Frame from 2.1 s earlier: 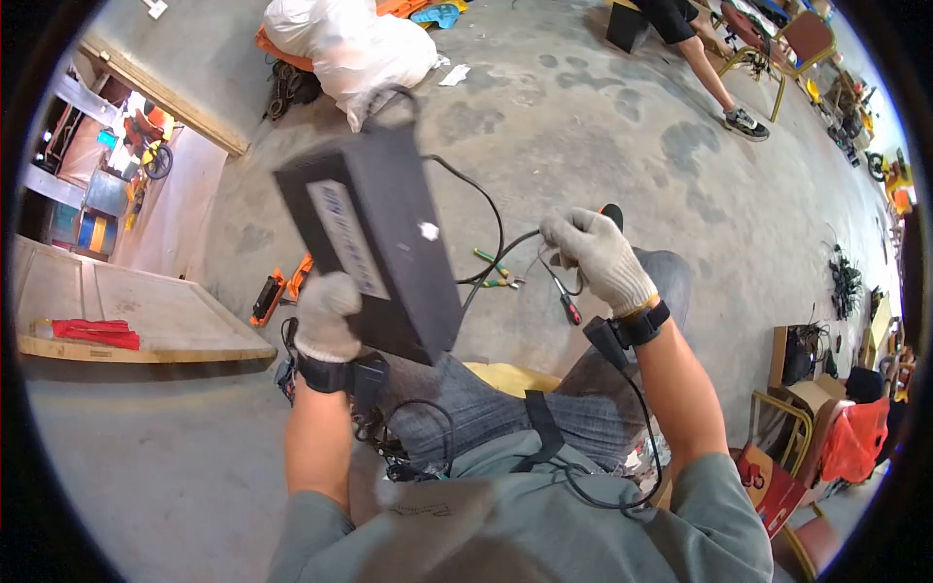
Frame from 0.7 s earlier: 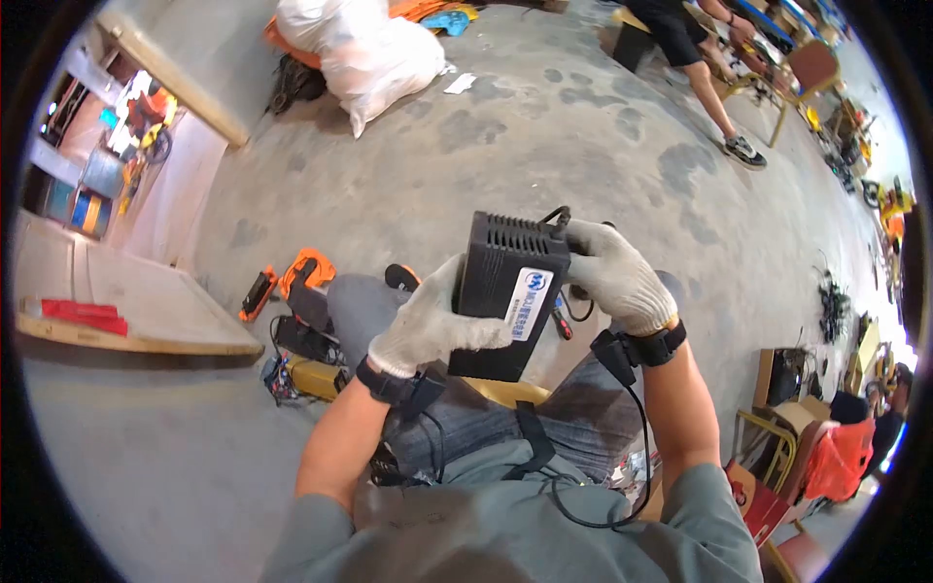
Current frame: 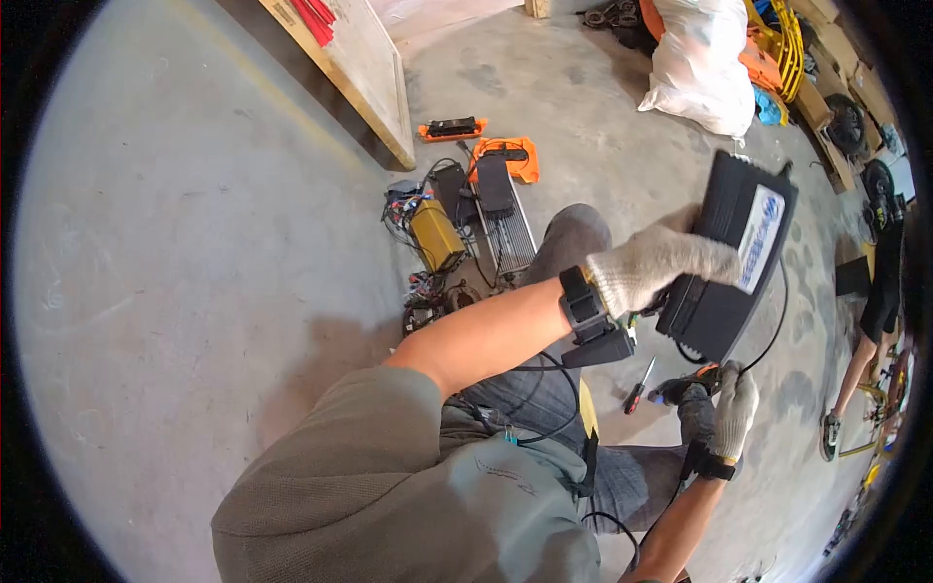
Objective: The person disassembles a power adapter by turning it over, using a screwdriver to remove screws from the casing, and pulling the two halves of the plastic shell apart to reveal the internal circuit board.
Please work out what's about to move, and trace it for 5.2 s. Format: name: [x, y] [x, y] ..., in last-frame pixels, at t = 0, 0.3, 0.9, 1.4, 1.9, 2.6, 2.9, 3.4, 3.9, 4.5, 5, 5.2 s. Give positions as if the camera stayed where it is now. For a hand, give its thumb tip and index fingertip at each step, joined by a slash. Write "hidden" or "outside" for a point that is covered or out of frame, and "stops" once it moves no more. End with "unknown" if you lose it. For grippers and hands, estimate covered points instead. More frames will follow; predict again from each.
black charger with white label: [727, 257] [729, 318] [743, 362] [759, 321] [769, 217] [718, 341] [727, 367] [734, 299] [443, 199] [427, 298] [424, 267] [427, 289]
left hand: [739, 270]/[741, 234] [735, 328]/[746, 297] [744, 379]/[773, 347] [773, 326]/[783, 329] [838, 147]/[828, 129] [731, 355]/[739, 357] [739, 369]/[747, 343] [724, 313]/[737, 279] [457, 193]/[454, 174] [432, 291]/[427, 299] [435, 264]/[407, 270] [438, 293]/[409, 282]
right hand: [733, 367]/[724, 370] [791, 359]/[791, 340] [783, 366]/[779, 353] [818, 353]/[790, 334] [648, 366]/[641, 361] [758, 377]/[751, 356] [733, 393]/[738, 366] [745, 374]/[745, 352] [745, 365]/[742, 353] [666, 343]/[659, 344] [649, 347]/[645, 350] [644, 352]/[640, 357]

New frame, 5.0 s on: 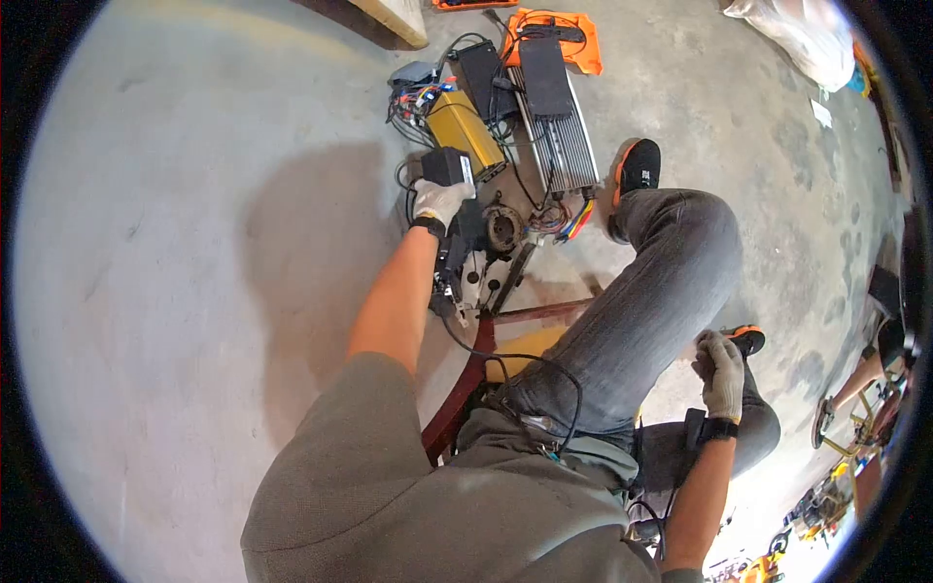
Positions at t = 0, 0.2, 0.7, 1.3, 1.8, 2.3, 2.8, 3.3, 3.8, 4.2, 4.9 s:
black charger with white label: [453, 189] [457, 213] [456, 219] [470, 213] [471, 218] [475, 223] [475, 223] [475, 223] [475, 223] [475, 223] hidden
plain dark gray power adapter: [547, 77] [547, 77] [547, 77] [547, 77] [547, 77] [547, 77] [540, 75] [558, 81] hidden hidden [818, 439]
left hand: [469, 186]/[429, 187] [472, 219]/[432, 199] [472, 233]/[431, 209] [490, 226]/[449, 206] [487, 202]/[452, 199] [520, 134]/[471, 131] [563, 92]/[499, 74] [555, 78]/[553, 82] unknown
right hand: [717, 335]/[711, 332] [710, 338]/[703, 338] [701, 342]/[696, 339] [694, 346]/[691, 345] [701, 344]/[697, 342] [696, 358]/[692, 354] [685, 361]/[680, 361] [701, 360]/[695, 356] [732, 374]/[732, 366] [802, 422]/[804, 399] [815, 452]/[821, 420]

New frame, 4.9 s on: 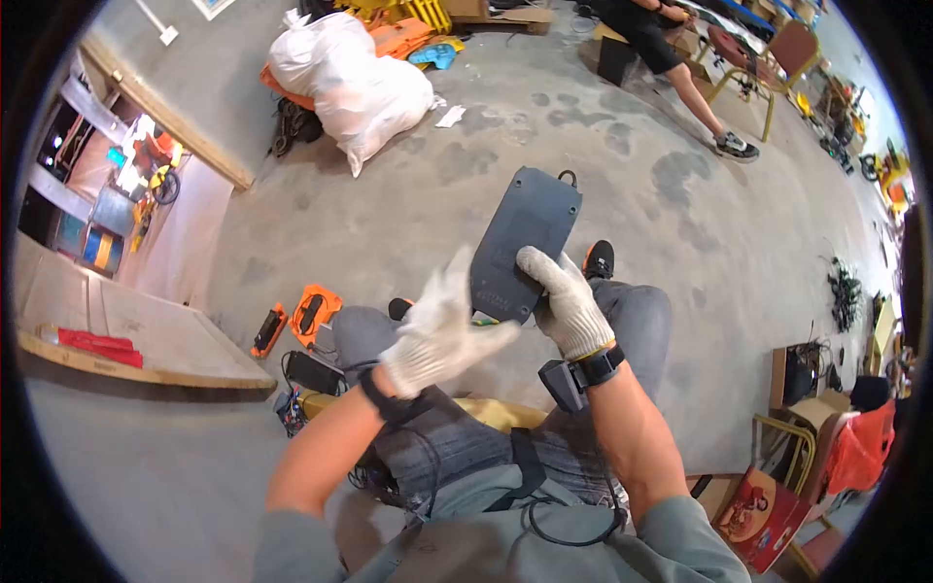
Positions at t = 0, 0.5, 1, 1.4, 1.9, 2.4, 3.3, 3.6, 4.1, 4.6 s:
plain dark gray power adapter: [525, 243] [548, 215] [562, 221] [580, 222] [540, 235] [483, 284] [467, 290] [461, 299] stops
left hand: [501, 329]/[458, 247] [353, 317]/[357, 312] [306, 295]/[315, 293] [366, 248]/[376, 232] [441, 237]/[450, 236] [475, 271]/[487, 260] [457, 274]/[471, 274] [457, 278]/[461, 279] [466, 277]/[466, 281] [466, 284]/[467, 287]
right hand: [525, 251]/[517, 238] [564, 219]/[542, 215] [583, 222]/[559, 213] [587, 230]/[574, 216] [545, 238]/[536, 221] [493, 277]/[478, 267] [586, 248]/[574, 253] [740, 333]/[730, 330] [631, 459]/[626, 462] [604, 458]/[601, 461]

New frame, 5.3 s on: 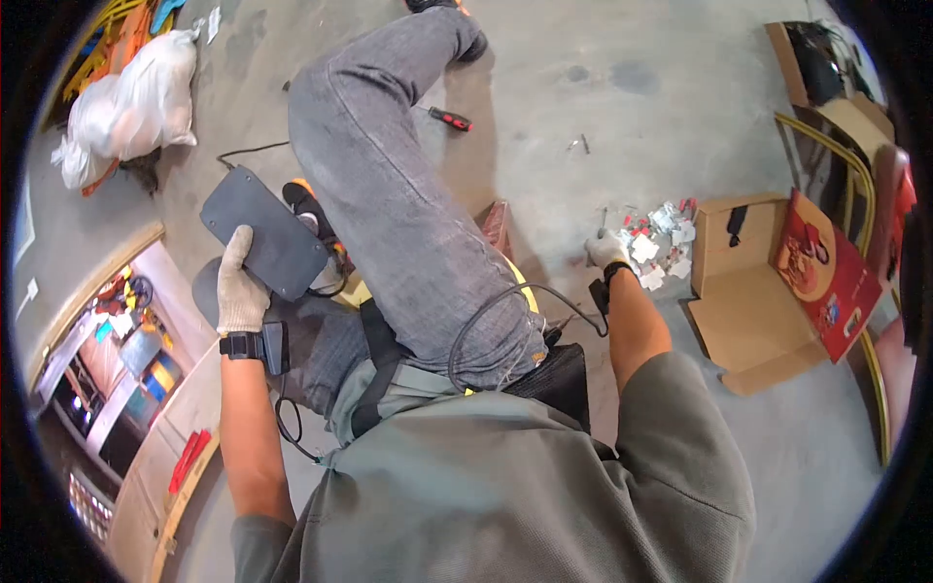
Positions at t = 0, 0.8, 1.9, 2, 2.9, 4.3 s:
plain dark gray power adapter: [265, 233] [259, 240] [247, 238] [250, 239] [199, 257] [219, 260]
green-handled screwdriver: [601, 233] [570, 183] [529, 122] [515, 125] [135, 307] [190, 257]
left hand: [241, 230]/[254, 217] [244, 233]/[259, 214] [228, 230]/[245, 209] [229, 236]/[246, 216] [178, 271]/[188, 239] [200, 267]/[199, 229]
right hand: [586, 241]/[592, 243] [564, 198]/[566, 179] [533, 137]/[536, 127] [535, 137]/[539, 125] [148, 232]/[161, 218] [224, 221]/[237, 200]

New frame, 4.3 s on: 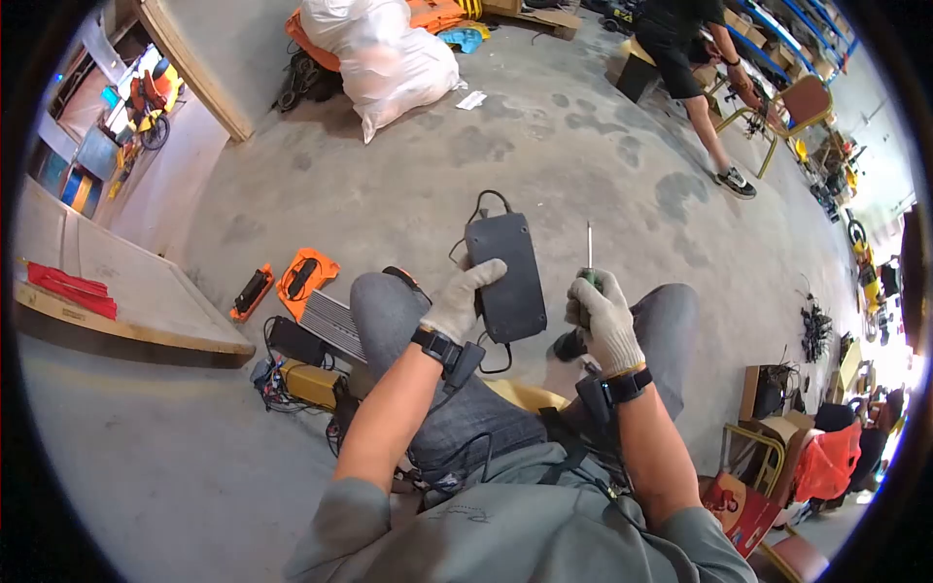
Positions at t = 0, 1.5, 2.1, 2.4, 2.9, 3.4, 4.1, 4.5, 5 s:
green-handled screwdriver: [590, 274] [548, 293] [550, 288] hidden hidden hidden hidden hidden hidden
left hand: [503, 263]/[505, 242] [517, 279]/[509, 259] [519, 278]/[512, 266] [516, 283]/[488, 267] [519, 278]/[488, 259] [517, 281]/[490, 259] [517, 281]/[495, 263] [518, 278]/[496, 273] [518, 276]/[504, 269]
right hand: [577, 279]/[575, 276] [553, 307]/[548, 291] [555, 298]/[553, 283] [676, 356]/[643, 330] [691, 418]/[658, 405] [709, 425]/[692, 402] [751, 416]/[733, 408] [753, 413]/[730, 414] [758, 401]/[733, 412]

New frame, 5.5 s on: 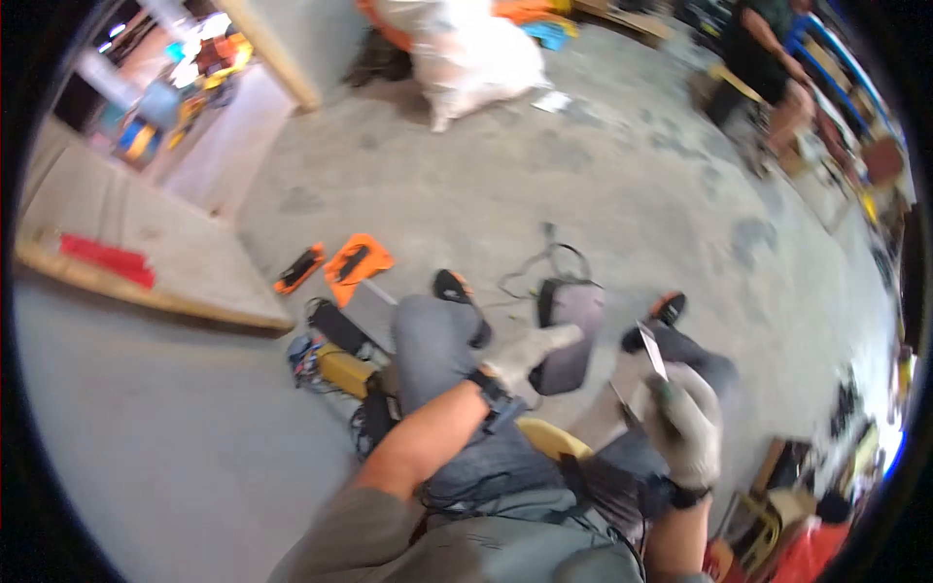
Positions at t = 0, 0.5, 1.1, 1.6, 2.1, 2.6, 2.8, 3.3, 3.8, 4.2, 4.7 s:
plain dark gray power adapter: [567, 335] [584, 358] [595, 366] [583, 344] [580, 341] [580, 339] [581, 339] [577, 333] [574, 328] stops
green-handled screwdriver: [663, 382] [623, 344] [631, 350] [645, 364] [615, 362] [610, 359] [611, 356] [614, 357] [614, 364] [613, 354] [620, 337]
left hand: [574, 329]/[576, 325] [584, 352]/[593, 321] [600, 352]/[607, 335] [597, 333]/[604, 309] [596, 333]/[591, 309] [591, 334]/[585, 307] [595, 338]/[590, 310] [592, 334]/[583, 302] [586, 332]/[567, 299] [591, 335]/[577, 301] [581, 334]/[548, 293]
right hand: [668, 388]/[650, 382] [613, 346]/[623, 344] [621, 351]/[622, 336] [647, 381]/[642, 368] [615, 381]/[617, 365] [609, 374]/[613, 360] [611, 373]/[615, 361] [622, 365]/[613, 373] [625, 354]/[601, 373] [613, 364]/[620, 362] [649, 326]/[634, 335]

